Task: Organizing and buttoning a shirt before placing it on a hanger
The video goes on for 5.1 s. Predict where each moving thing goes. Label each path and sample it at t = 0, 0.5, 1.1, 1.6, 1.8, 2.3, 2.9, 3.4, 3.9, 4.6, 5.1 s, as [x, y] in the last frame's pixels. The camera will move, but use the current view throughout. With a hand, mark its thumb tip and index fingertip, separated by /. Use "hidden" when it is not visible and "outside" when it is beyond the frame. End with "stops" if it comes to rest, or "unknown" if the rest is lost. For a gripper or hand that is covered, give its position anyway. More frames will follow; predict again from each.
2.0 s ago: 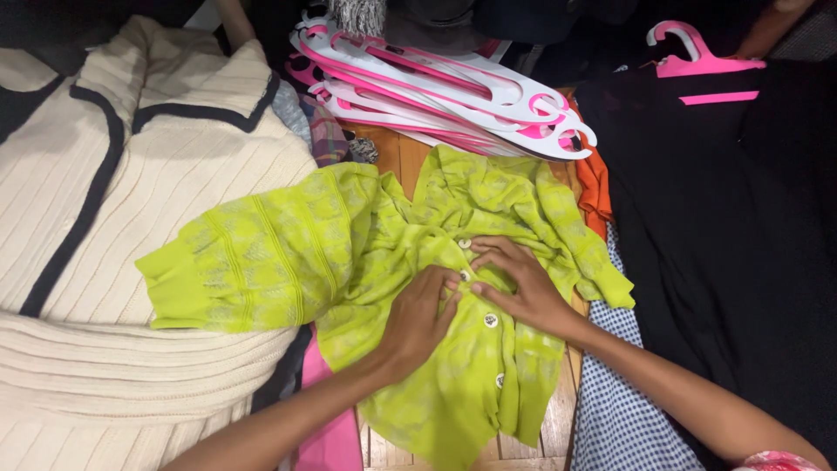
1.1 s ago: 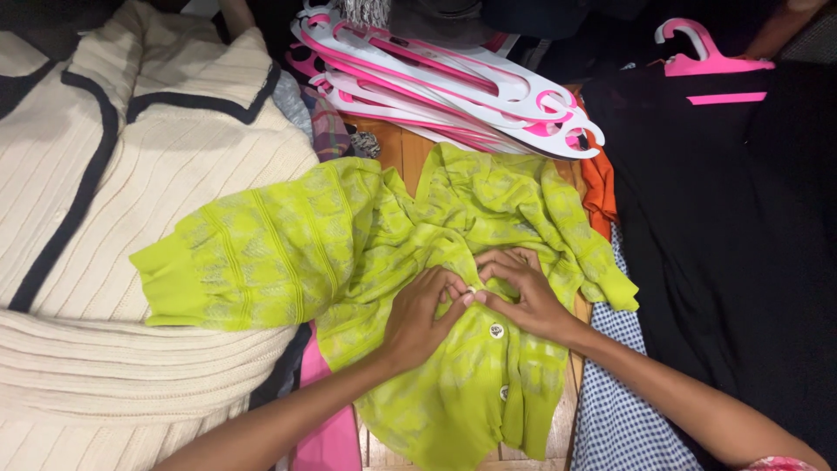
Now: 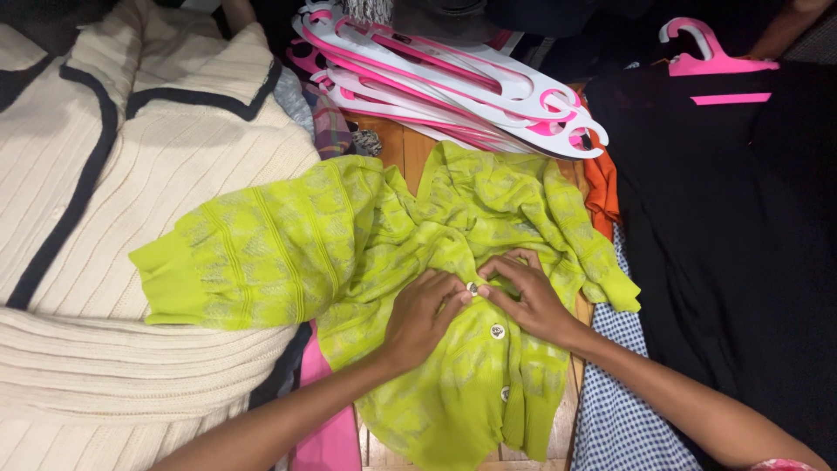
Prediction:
lime green buttoned cardigan: [441, 268] [440, 267] [441, 267] [442, 267] [443, 267] [444, 261] [443, 247] [445, 249] stops
left hand: [467, 294]/[460, 305] [471, 301]/[475, 275] [471, 303]/[460, 294] [461, 298]/[457, 293] [466, 299]/[458, 296] [452, 298]/[449, 264] [437, 283]/[434, 220] [459, 299]/[479, 277] [473, 309]/[473, 301] [468, 298]/[467, 290] [469, 300]/[462, 299]
right hand: [481, 291]/[483, 285] [481, 288]/[479, 284] [478, 289]/[477, 287] [475, 304]/[480, 288] [476, 300]/[479, 288] [474, 312]/[471, 280] [532, 288]/[521, 273] [503, 264]/[498, 250] [490, 301]/[491, 290] [488, 295]/[489, 286] [486, 296]/[487, 292]

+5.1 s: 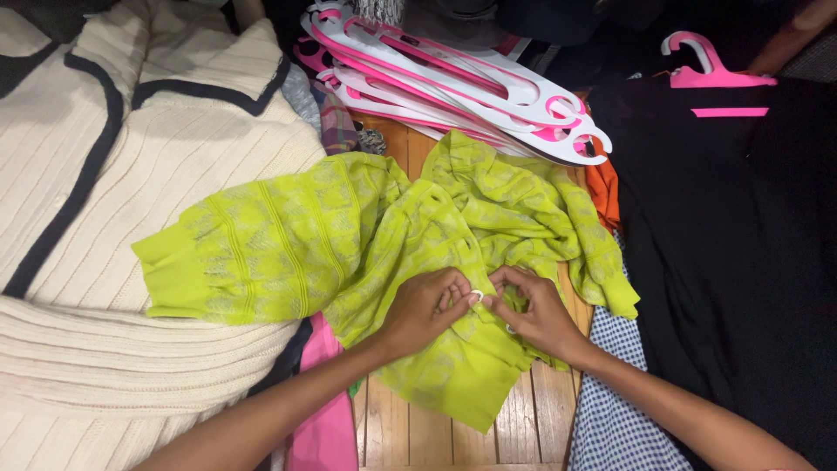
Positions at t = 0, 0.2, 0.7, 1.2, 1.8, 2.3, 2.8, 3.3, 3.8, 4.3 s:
left hand: [470, 303]/[463, 301] [469, 306]/[462, 304] [469, 311]/[466, 307] [474, 310]/[473, 312] [469, 299]/[478, 269] [468, 298]/[474, 282] [464, 295]/[485, 289] [472, 304]/[474, 290] [467, 300]/[466, 293] [465, 302]/[464, 299]

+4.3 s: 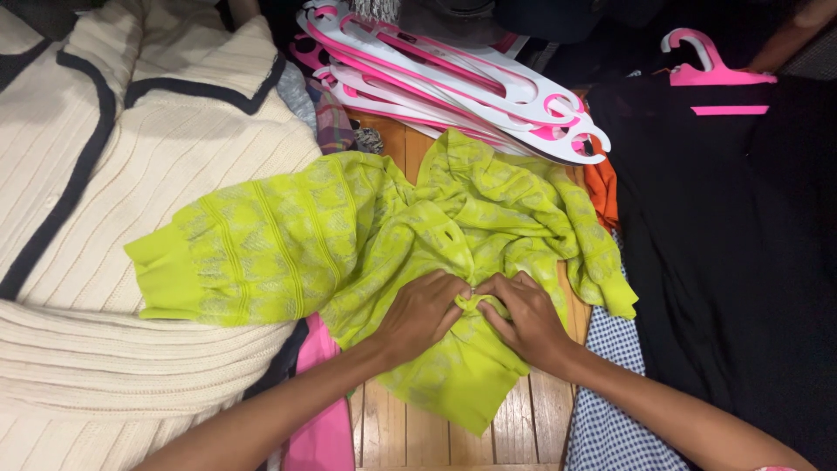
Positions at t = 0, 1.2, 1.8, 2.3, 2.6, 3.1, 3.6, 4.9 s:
left hand: [463, 303]/[462, 300] [428, 284]/[449, 256] [472, 308]/[464, 298] [475, 315]/[464, 311] [472, 309]/[460, 309] [471, 309]/[466, 304] [471, 307]/[483, 270] [468, 322]/[459, 299]
right hand: [479, 302]/[478, 294] [493, 290]/[498, 276] [489, 291]/[493, 287] [481, 304]/[488, 296] [481, 304]/[486, 298] [483, 295]/[486, 290] [481, 298]/[479, 295] [485, 281]/[488, 243]

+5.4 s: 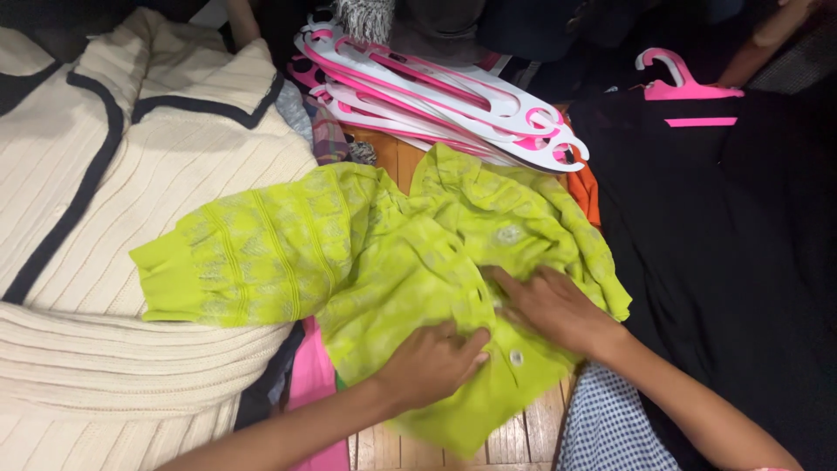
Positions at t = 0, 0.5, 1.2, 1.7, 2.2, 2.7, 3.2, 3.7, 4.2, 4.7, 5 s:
lime green buttoned cardigan: [441, 275] [444, 291] [443, 296] [468, 298] stops
left hand: [483, 357]/[477, 346] [490, 403]/[449, 415] [427, 299]/[428, 246] [457, 327]/[480, 291] [428, 306]/[441, 286] [393, 250]/[397, 243] [390, 272]/[406, 246] [393, 273]/[382, 263] [440, 286]/[453, 258] [473, 349]/[487, 299] [473, 350]/[486, 300]
right hand: [499, 312]/[485, 277] [492, 308]/[478, 317] [528, 250]/[518, 260] [673, 238]/[660, 217] [538, 290]/[506, 260] [553, 235]/[543, 216] [554, 235]/[586, 196] [590, 229]/[590, 174] [510, 269]/[500, 258] [494, 285]/[486, 274] [491, 288]/[486, 277]

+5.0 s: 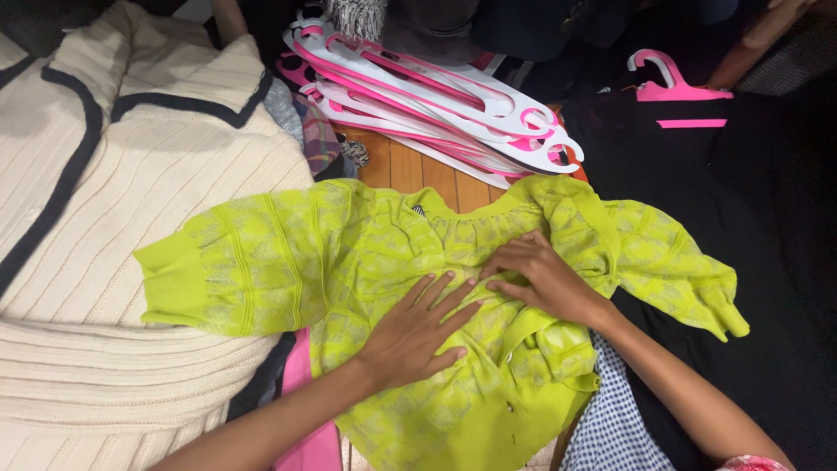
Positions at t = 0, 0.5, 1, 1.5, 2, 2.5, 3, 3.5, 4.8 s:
white plastic hanger: [439, 88] [439, 88] [439, 88] [439, 88] [439, 88] [439, 88] [439, 88] [438, 86] [519, 210]
left hand: [468, 354]/[481, 303] [469, 354]/[481, 303] [469, 355]/[481, 303] [468, 356]/[480, 303] [468, 359]/[479, 306] [465, 358]/[479, 306] [464, 360]/[477, 308] [464, 360]/[477, 308] [379, 271]/[384, 254]
right hand: [485, 292]/[480, 280] [490, 287]/[484, 276] [493, 284]/[489, 275] [500, 267]/[499, 260] [505, 202]/[503, 197] [491, 149]/[490, 152] [492, 91]/[495, 87] [494, 78]/[496, 75] [598, 220]/[609, 202]

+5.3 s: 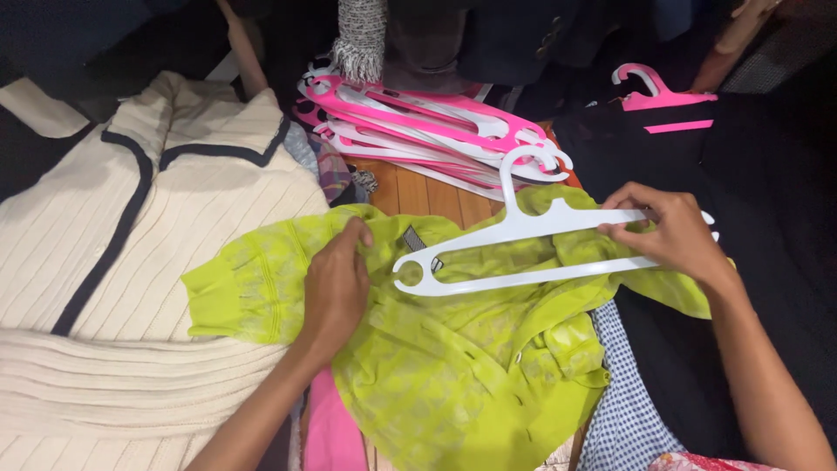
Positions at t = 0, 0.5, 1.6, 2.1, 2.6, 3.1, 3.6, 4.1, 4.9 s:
lime green buttoned cardigan: [468, 311] [469, 312] [471, 315] [474, 319] [470, 324] [469, 318] [467, 310] [472, 309] [472, 294]
white plastic hanger: [539, 246] [499, 256] [493, 251] [476, 234] [485, 263] [477, 260] [460, 249] [450, 247] [465, 208]
left hand: [342, 266]/[364, 250] [386, 272]/[400, 224] [414, 265]/[388, 235] [383, 245]/[370, 256] [396, 266]/[369, 271] [388, 277]/[360, 267] [376, 253]/[345, 250] [374, 252]/[348, 245] [349, 227]/[334, 223]
right hand: [602, 228]/[604, 219] [558, 246]/[562, 231] [557, 238]/[563, 220] [682, 175]/[679, 170] [576, 237]/[575, 218] [642, 184]/[636, 176] [719, 155]/[717, 156] [699, 171]/[698, 168] [629, 193]/[646, 161]

